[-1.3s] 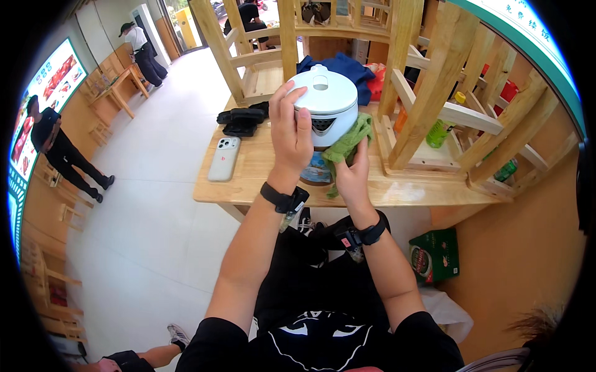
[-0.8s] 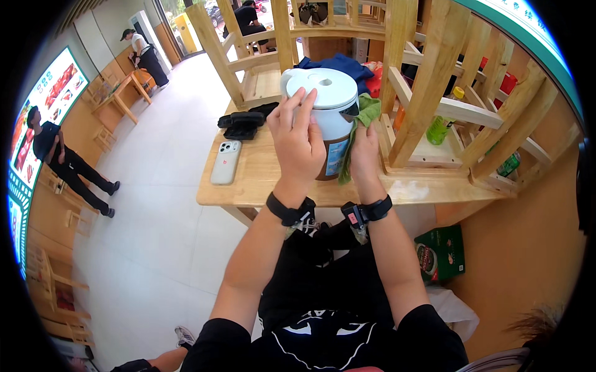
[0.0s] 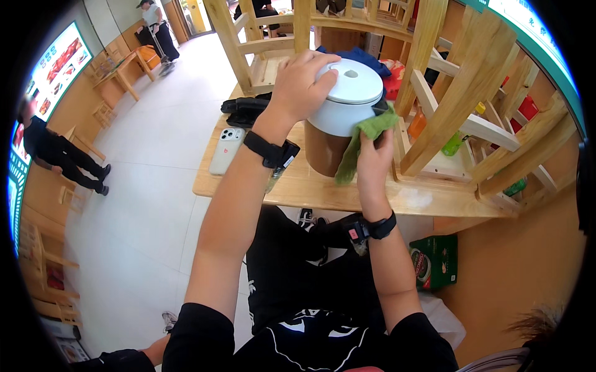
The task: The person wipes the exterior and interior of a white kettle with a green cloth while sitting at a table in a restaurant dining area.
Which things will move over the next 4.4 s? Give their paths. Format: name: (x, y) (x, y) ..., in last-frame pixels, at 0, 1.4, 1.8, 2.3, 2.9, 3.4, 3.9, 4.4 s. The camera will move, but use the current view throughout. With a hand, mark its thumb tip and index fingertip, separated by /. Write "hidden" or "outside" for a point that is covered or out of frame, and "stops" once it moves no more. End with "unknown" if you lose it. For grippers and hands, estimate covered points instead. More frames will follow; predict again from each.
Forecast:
green cloth: (365, 138) (371, 137) (371, 131) (371, 81) (363, 86) (370, 119) (366, 154) (355, 178)
left hand: (334, 72)/(337, 59) (326, 65)/(329, 60) (312, 68)/(314, 65) (324, 79)/(306, 83) (304, 70)/(303, 87) (306, 70)/(304, 84) (306, 69)/(306, 80) (297, 75)/(296, 89)
right hand: (361, 126)/(376, 110) (366, 125)/(375, 112) (380, 111)/(376, 103) (336, 107)/(371, 74) (332, 114)/(359, 84) (340, 132)/(365, 111) (342, 166)/(356, 150) (342, 198)/(346, 180)

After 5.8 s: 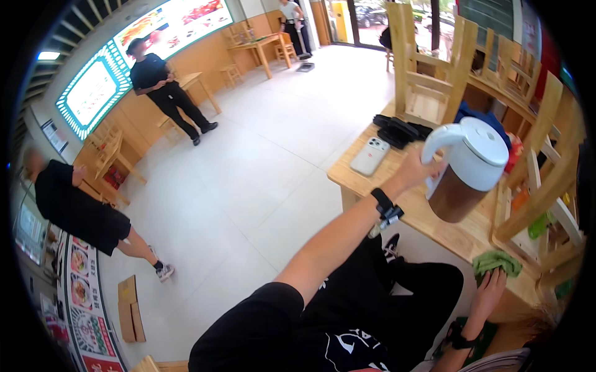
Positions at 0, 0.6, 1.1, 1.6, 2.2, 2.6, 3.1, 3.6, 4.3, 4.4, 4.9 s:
green cloth: (495, 264) (466, 227) (465, 227) (464, 231) (460, 230) (459, 230) (462, 225) (468, 219) stops
left hand: (443, 163)/(440, 157) (441, 169)/(437, 165) (441, 170)/(442, 163) (440, 171)/(441, 166) (435, 170)/(438, 168) (432, 169)/(436, 165) (434, 173)/(434, 165) (434, 173)/(433, 164) (431, 171)/(433, 162) (431, 171)/(433, 162) (428, 171)/(428, 161)
right hand: (490, 274)/(498, 268) (462, 232)/(470, 225) (462, 232)/(472, 224) (462, 236)/(471, 227) (455, 242)/(462, 231) (451, 243)/(461, 232) (451, 233)/(466, 224) (456, 224)/(471, 216) stops

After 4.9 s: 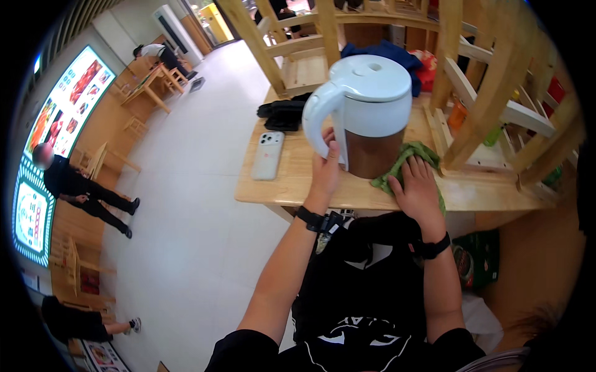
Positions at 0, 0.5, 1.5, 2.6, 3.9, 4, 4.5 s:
green cloth: (408, 164) (411, 161) (375, 141) (366, 148) (384, 171) (411, 146) (389, 95)
left hand: (334, 141)/(332, 128) (327, 140)/(331, 128) (324, 136)/(336, 127) (327, 140)/(338, 138) (331, 138)/(337, 131) stops
right hand: (393, 177)/(406, 160) (392, 176)/(406, 160) (378, 165)/(372, 147) (343, 188)/(361, 164) (363, 205)/(381, 173) (380, 178)/(403, 146) (363, 138)/(377, 110)

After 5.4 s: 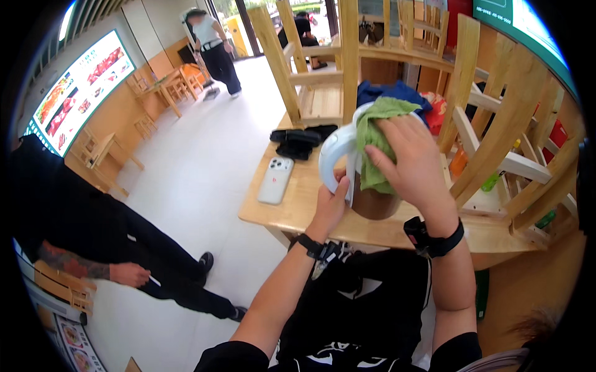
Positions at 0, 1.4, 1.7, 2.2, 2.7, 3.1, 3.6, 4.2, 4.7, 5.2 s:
white and brown electric kettle: (374, 158) (368, 159) (378, 159) (384, 162) (386, 164) (387, 169) (379, 175) (376, 179) (369, 176) (366, 158)
green cloth: (380, 136) (398, 152) (400, 184) (404, 208) (405, 210) (452, 174) (413, 159) (399, 168) (403, 162) (403, 153)
left hand: (346, 177)/(351, 173) (343, 177)/(343, 164) (331, 166)/(320, 142) (391, 141)/(384, 116) (381, 99)/(374, 99) (366, 98)/(359, 93) (369, 128)/(347, 86) (355, 135)/(339, 92) (367, 168)/(336, 139) (388, 196)/(385, 196)
right hand: (373, 150)/(382, 121) (398, 164)/(399, 153) (400, 202)/(399, 191) (403, 212)/(407, 208) (410, 210)/(411, 205) (464, 176)/(461, 147) (408, 134)/(412, 117) (386, 153)/(402, 133) (392, 150)/(403, 124) (385, 129)/(402, 113)

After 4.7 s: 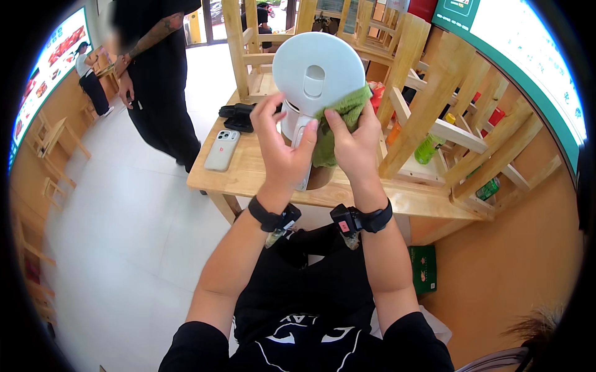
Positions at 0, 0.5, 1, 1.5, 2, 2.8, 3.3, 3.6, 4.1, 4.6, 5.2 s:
white and brown electric kettle: (311, 132) (308, 123) (316, 126) (319, 126) (319, 128) (316, 126) (318, 126) (322, 125) (317, 128) (314, 129) (314, 122)
green cloth: (341, 119) (340, 108) (343, 96) (340, 125) (354, 92) (350, 86) (341, 115) (337, 132) (337, 134) (338, 124) (316, 134)
left hand: (309, 123)/(283, 97) (328, 153)/(325, 155) (320, 154)/(321, 153) (319, 150)/(321, 152) (320, 151)/(320, 153) (318, 149)/(318, 153) (319, 150)/(320, 152) (320, 150)/(320, 149) (315, 148)/(314, 156) (311, 148)/(309, 156) (299, 140)/(304, 138)
right hand: (331, 108)/(342, 89) (325, 87)/(341, 78) (326, 67)/(340, 60) (319, 113)/(338, 92) (346, 59)/(353, 54) (344, 48)/(348, 49) (325, 95)/(348, 81) (324, 116)/(343, 102) (333, 142)/(335, 120) (337, 139)/(343, 115) (312, 162)/(318, 133)

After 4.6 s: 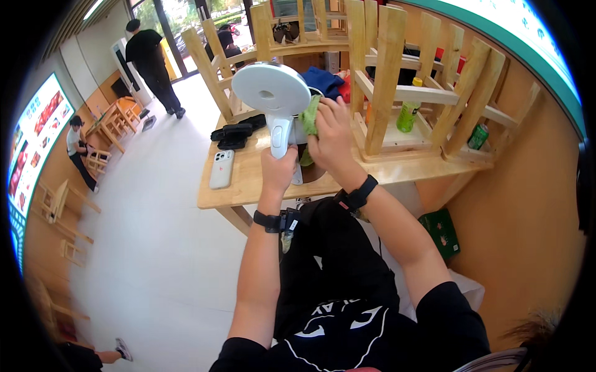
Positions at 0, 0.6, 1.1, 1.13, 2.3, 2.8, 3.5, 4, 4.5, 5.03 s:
green cloth: (310, 117) (294, 131) (313, 113) (316, 111) (320, 134) (292, 129) (292, 127) (293, 130) (352, 116) (295, 158)
left hand: (295, 145)/(296, 153) (282, 141)/(286, 138) (285, 142)/(284, 149) (285, 143)/(282, 151) (276, 147)/(270, 157) (277, 147)/(273, 154) (278, 147)/(275, 153) (280, 147)/(277, 152) (282, 148)/(277, 154) (278, 151)/(276, 152)
right hand: (313, 130)/(312, 108) (298, 157)/(296, 130) (299, 143)/(301, 126) (301, 140)/(302, 124) (310, 118)/(296, 113) (288, 136)/(291, 116) (289, 132)/(290, 115) (290, 127)/(292, 118) (370, 97)/(361, 93) (296, 177)/(289, 154)

